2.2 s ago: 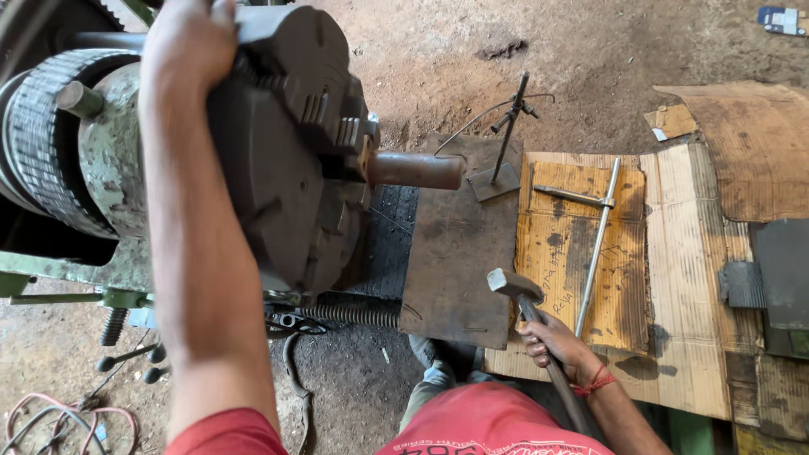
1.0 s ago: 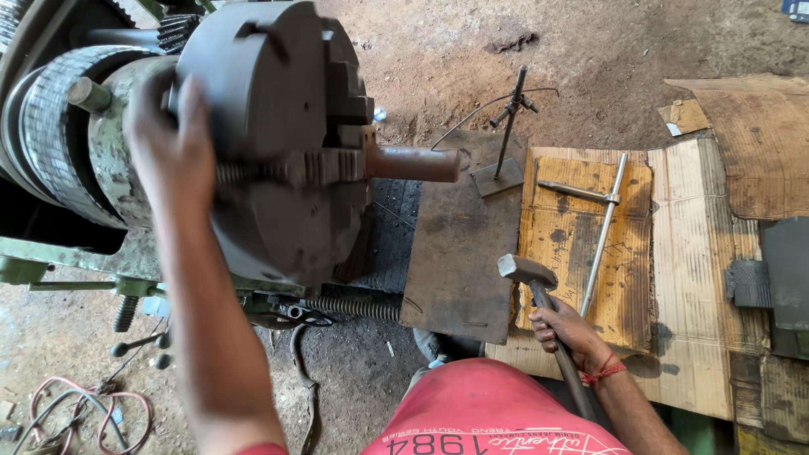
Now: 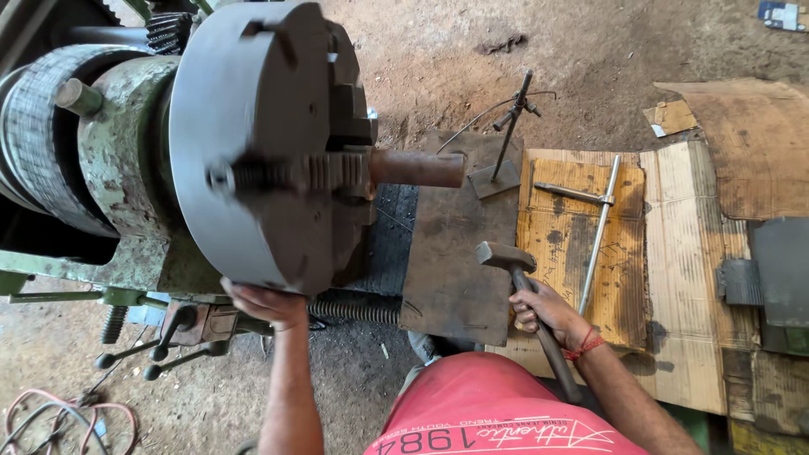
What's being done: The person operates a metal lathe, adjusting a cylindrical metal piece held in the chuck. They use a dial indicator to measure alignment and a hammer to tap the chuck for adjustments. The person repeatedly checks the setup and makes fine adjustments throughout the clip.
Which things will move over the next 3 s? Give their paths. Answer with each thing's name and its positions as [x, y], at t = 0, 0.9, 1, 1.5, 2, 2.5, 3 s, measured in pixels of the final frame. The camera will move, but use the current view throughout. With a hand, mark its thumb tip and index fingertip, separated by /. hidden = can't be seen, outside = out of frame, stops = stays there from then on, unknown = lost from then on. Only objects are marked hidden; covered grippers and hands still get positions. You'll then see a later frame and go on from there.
steel hammer with dark handle: [531, 303] [532, 321] [531, 323] [514, 296] [494, 254] [488, 258] [481, 264]
large grey four-jaw lathe chuck: [265, 149] [275, 155] [276, 153] [261, 149] [249, 138] stops
left hand: [270, 276]/[225, 273] [241, 13]/[216, 10] [234, 47]/[210, 31] [228, 280]/[214, 267] [247, 292]/[257, 255] [265, 285]/[279, 257] [259, 291]/[265, 257]
right hand: [512, 302]/[516, 290] [514, 314]/[520, 305] [514, 316]/[518, 307] [498, 283]/[505, 280] [480, 246]/[499, 255] [475, 244]/[484, 249] [466, 249]/[481, 255]

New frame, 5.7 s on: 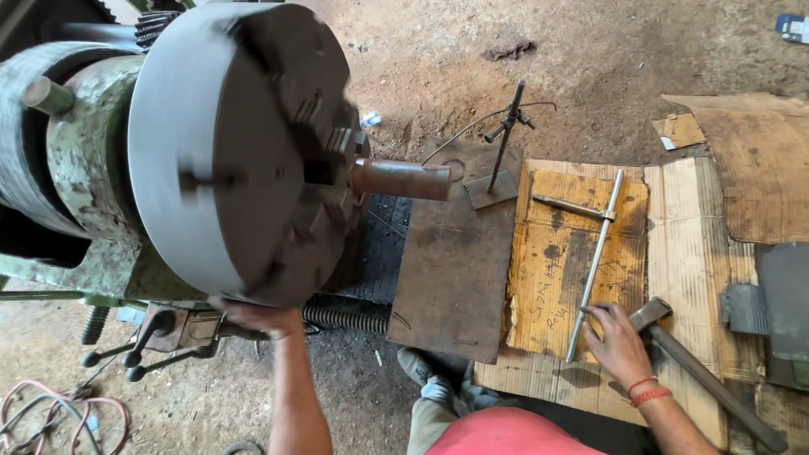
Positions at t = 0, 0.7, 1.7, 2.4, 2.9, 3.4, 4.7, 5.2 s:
large grey four-jaw lathe chuck: [243, 154] hidden [284, 139] [288, 150] [263, 154] [238, 153] [226, 152] [226, 152]
rusty cylindrical metal workpiece: [402, 178] hidden [416, 164] [417, 164] [409, 173] [395, 181] [370, 206] [391, 181]
right hand: [584, 325]/[587, 310] [518, 304]/[514, 293] [469, 202]/[496, 171] [471, 207]/[505, 166] [468, 206]/[495, 178] [459, 225]/[502, 194] [482, 274]/[485, 261] [521, 115]/[527, 110]

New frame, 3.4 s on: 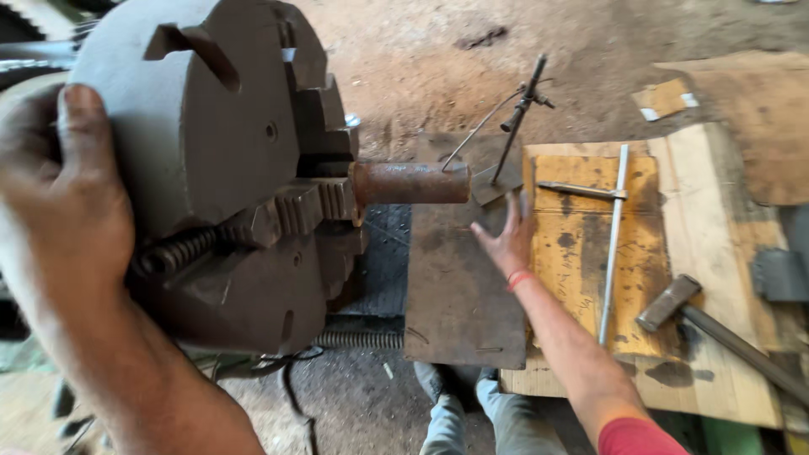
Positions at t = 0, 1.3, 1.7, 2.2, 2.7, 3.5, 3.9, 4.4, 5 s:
large grey four-jaw lathe chuck: [215, 171] [199, 170] [199, 170] [199, 170] [199, 170] [199, 170] [227, 172] [230, 177] [228, 179]
rusty cylindrical metal workpiece: [411, 183] [413, 221] [397, 184] [400, 159] [406, 156] [425, 162] [414, 171] stops
left hand: [77, 94]/[73, 94] [370, 224]/[362, 185] [442, 147]/[432, 153] [462, 114]/[461, 120] [472, 123]/[468, 124] [376, 235]/[364, 185] [149, 72]/[113, 46] [146, 76]/[137, 67] [103, 74]/[88, 49]
right hand: [469, 224]/[512, 185] [507, 276]/[507, 261] [535, 93]/[540, 87] unknown

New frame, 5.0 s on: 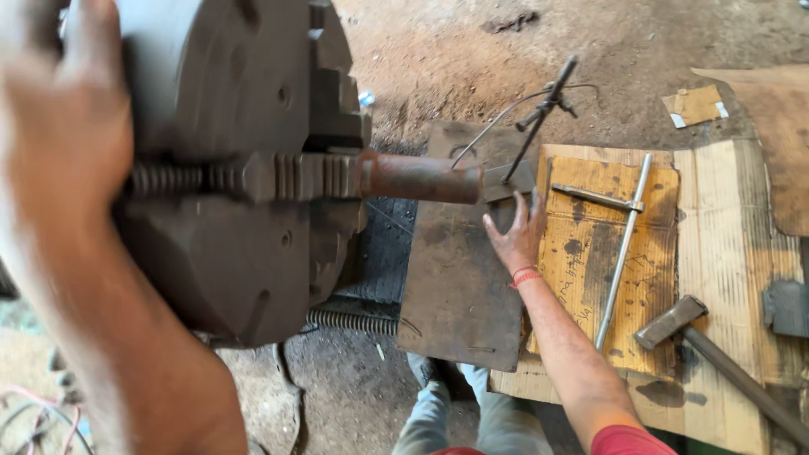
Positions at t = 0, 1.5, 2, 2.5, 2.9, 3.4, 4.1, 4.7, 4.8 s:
large grey four-jaw lathe chuck: [227, 164] [205, 154] [203, 165] [212, 161] [177, 194] [206, 167] [238, 161] [218, 184] [216, 189]
rusty cylindrical metal workpiece: [421, 178] [415, 176] [422, 186] [416, 179] [408, 193] [416, 182] [431, 165] stops
left hand: [91, 44]/[77, 12] [214, 307]/[187, 294] [85, 216]/[45, 176] [130, 285]/[179, 259] [76, 135]/[39, 103] [169, 335]/[210, 304] [252, 314]/[274, 293] [230, 329]/[256, 288] [234, 332]/[250, 291]
right hand: [484, 215]/[519, 187] [530, 272]/[535, 258] [399, 323]/[395, 283] [321, 339]/[325, 292] [315, 340]/[322, 284] [415, 337]/[416, 296] [675, 380]/[707, 366] [716, 362]/[736, 343] [708, 360]/[738, 343]

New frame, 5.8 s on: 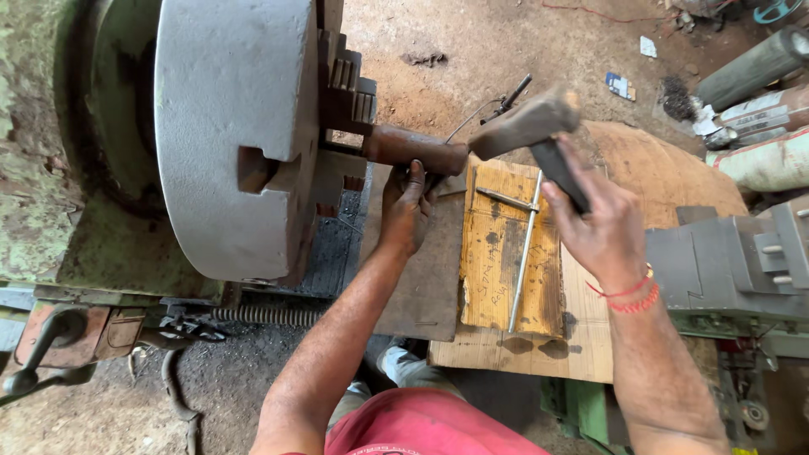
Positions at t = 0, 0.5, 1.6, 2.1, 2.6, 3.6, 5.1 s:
steel hammer with dark handle: [565, 179] [550, 171] [551, 175] [494, 326] [485, 337] [478, 343] [557, 214]
large grey four-jaw lathe chuck: [250, 136] [250, 136] [250, 136] [284, 131] [263, 117] [261, 111] [242, 128]
left hand: [415, 163]/[422, 152] [415, 164]/[428, 149] [413, 164]/[424, 151] [295, 29]/[291, 40] [208, 38]/[167, 12] outside [227, 286]/[215, 249]
right hand: [545, 187]/[564, 144] [539, 178]/[555, 134] [537, 187]/[555, 150] [471, 325]/[477, 327] [465, 343]/[471, 344] [458, 350]/[462, 345] [552, 192]/[530, 186]

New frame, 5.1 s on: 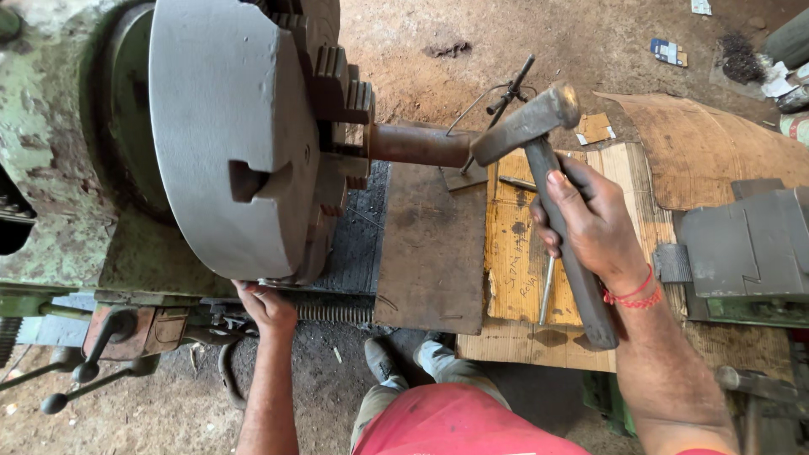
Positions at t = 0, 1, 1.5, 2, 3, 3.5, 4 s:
steel hammer with dark handle: [555, 200] [548, 189] [548, 187] [557, 183] [551, 188] [528, 307] [495, 328]
left hand: [251, 287]/[242, 253] [439, 157]/[442, 151] [439, 158]/[436, 142] [441, 158]/[436, 147] [439, 155]/[433, 140] unknown
right hand: [554, 176]/[533, 172] [540, 157]/[526, 166] [541, 166]/[526, 158] [546, 167]/[531, 150] [545, 168]/[528, 156] [507, 306]/[508, 294] [481, 336]/[480, 313]

